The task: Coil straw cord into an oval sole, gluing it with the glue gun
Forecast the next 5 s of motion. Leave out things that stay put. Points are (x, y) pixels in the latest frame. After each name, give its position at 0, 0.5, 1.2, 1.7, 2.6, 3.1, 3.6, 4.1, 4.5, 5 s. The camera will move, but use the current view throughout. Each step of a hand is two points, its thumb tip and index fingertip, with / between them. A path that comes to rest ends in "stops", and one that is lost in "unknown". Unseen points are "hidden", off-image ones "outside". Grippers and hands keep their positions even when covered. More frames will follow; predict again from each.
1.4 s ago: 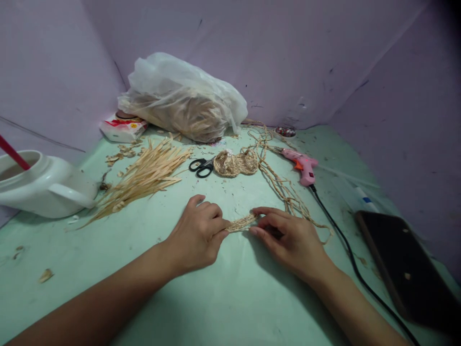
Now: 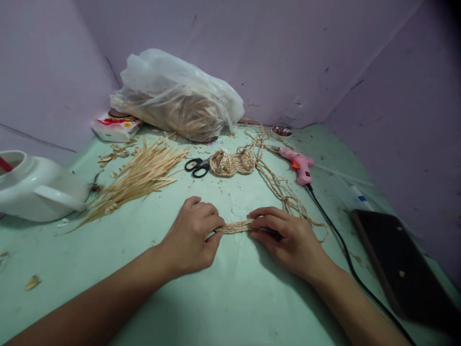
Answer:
left hand: (219, 231)/(226, 232) (219, 231)/(226, 232) (219, 231)/(226, 231) (220, 237)/(225, 231) (230, 226)/(233, 228) (230, 226)/(235, 229) (234, 229)/(234, 223) (237, 227)/(243, 228) (235, 226)/(239, 230) (234, 228)/(238, 231)
right hand: (254, 231)/(249, 230) (257, 233)/(257, 233) (257, 228)/(258, 236) (254, 228)/(256, 235) (255, 233)/(256, 231) (253, 227)/(253, 215) (253, 228)/(248, 211) (254, 226)/(245, 215) (257, 222)/(247, 214) (270, 209)/(267, 210)

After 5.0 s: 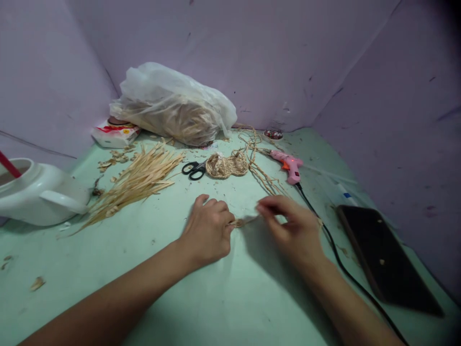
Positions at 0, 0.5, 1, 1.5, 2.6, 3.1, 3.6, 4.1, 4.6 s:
coiled straw oval sole: (237, 223) (218, 224) (218, 225) (214, 227) (212, 227) (211, 227) (211, 225) (214, 227) (216, 228)
long braided straw cord: (269, 184) (277, 193) stops
left hand: (229, 225)/(233, 229) (207, 222)/(211, 216) (208, 225)/(210, 229) (190, 228)/(200, 217) (203, 201)/(208, 198) (203, 202)/(209, 201) (203, 201)/(210, 202) (211, 207)/(210, 219) (205, 202)/(205, 204)
right hand: (260, 206)/(259, 207) (237, 225)/(232, 220) (232, 224)/(226, 225) (233, 226)/(225, 226) (222, 227)/(219, 229) (223, 226)/(217, 230) (221, 228)/(218, 231) (222, 229)/(219, 231) (213, 237)/(219, 223)

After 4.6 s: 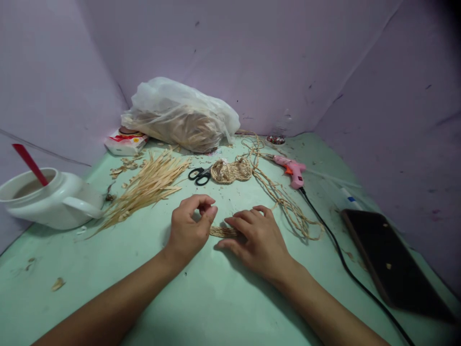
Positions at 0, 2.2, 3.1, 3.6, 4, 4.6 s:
coiled straw oval sole: (223, 232) (231, 231) (229, 215) (234, 215) (235, 226) (234, 227)
long braided straw cord: (281, 198) (281, 198) (270, 199) (268, 194) (269, 198) (270, 194)
right hand: (221, 241)/(226, 227) (262, 234)/(241, 214) (240, 241)/(227, 219) (245, 232)/(239, 228) (245, 239)/(245, 244) (249, 227)/(245, 219)

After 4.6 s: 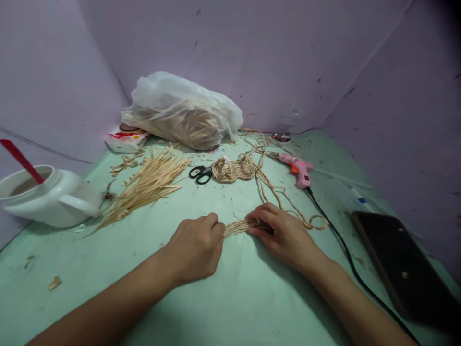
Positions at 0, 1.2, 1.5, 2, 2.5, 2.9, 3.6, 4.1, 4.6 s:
long braided straw cord: (274, 194) (273, 194) (279, 194) (280, 194) (279, 196) (281, 197) (283, 198) (272, 186) (275, 184)
right hand: (251, 228)/(247, 220) (264, 231)/(261, 231) (245, 223)/(236, 215) (240, 225)/(236, 228) (239, 223)/(233, 227) (245, 226)/(238, 225) (243, 225)/(236, 229) (264, 212)/(255, 202) (258, 213)/(248, 218)

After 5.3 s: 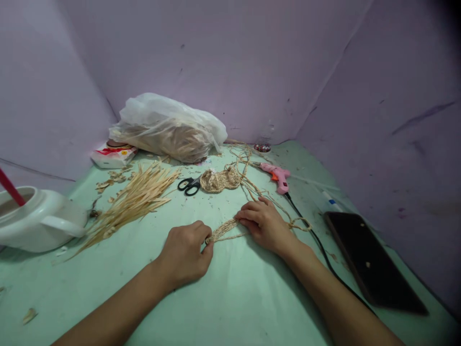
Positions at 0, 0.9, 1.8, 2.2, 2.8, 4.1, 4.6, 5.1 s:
coiled straw oval sole: (224, 229) (224, 230) (223, 235) (224, 232) (226, 231) (201, 214) (195, 208) (197, 210)
pink glue gun: (278, 174) hidden (238, 207) (241, 204) (273, 218) (234, 175) (259, 228) (259, 230)
left hand: (206, 242)/(206, 245) (208, 245)/(208, 244) (211, 248)/(209, 242) (207, 244)/(208, 243) (207, 247)/(209, 245) (209, 219)/(203, 222) (200, 208)/(199, 211) (201, 208)/(199, 212)

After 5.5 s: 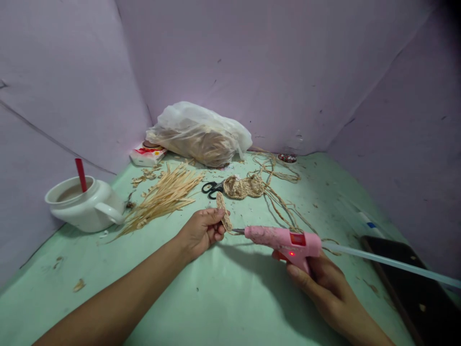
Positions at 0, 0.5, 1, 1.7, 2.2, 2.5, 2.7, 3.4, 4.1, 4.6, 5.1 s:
coiled straw oval sole: (224, 212) (224, 213) (224, 213) hidden hidden hidden (227, 214) (230, 219) (232, 221) (233, 223) (234, 225)

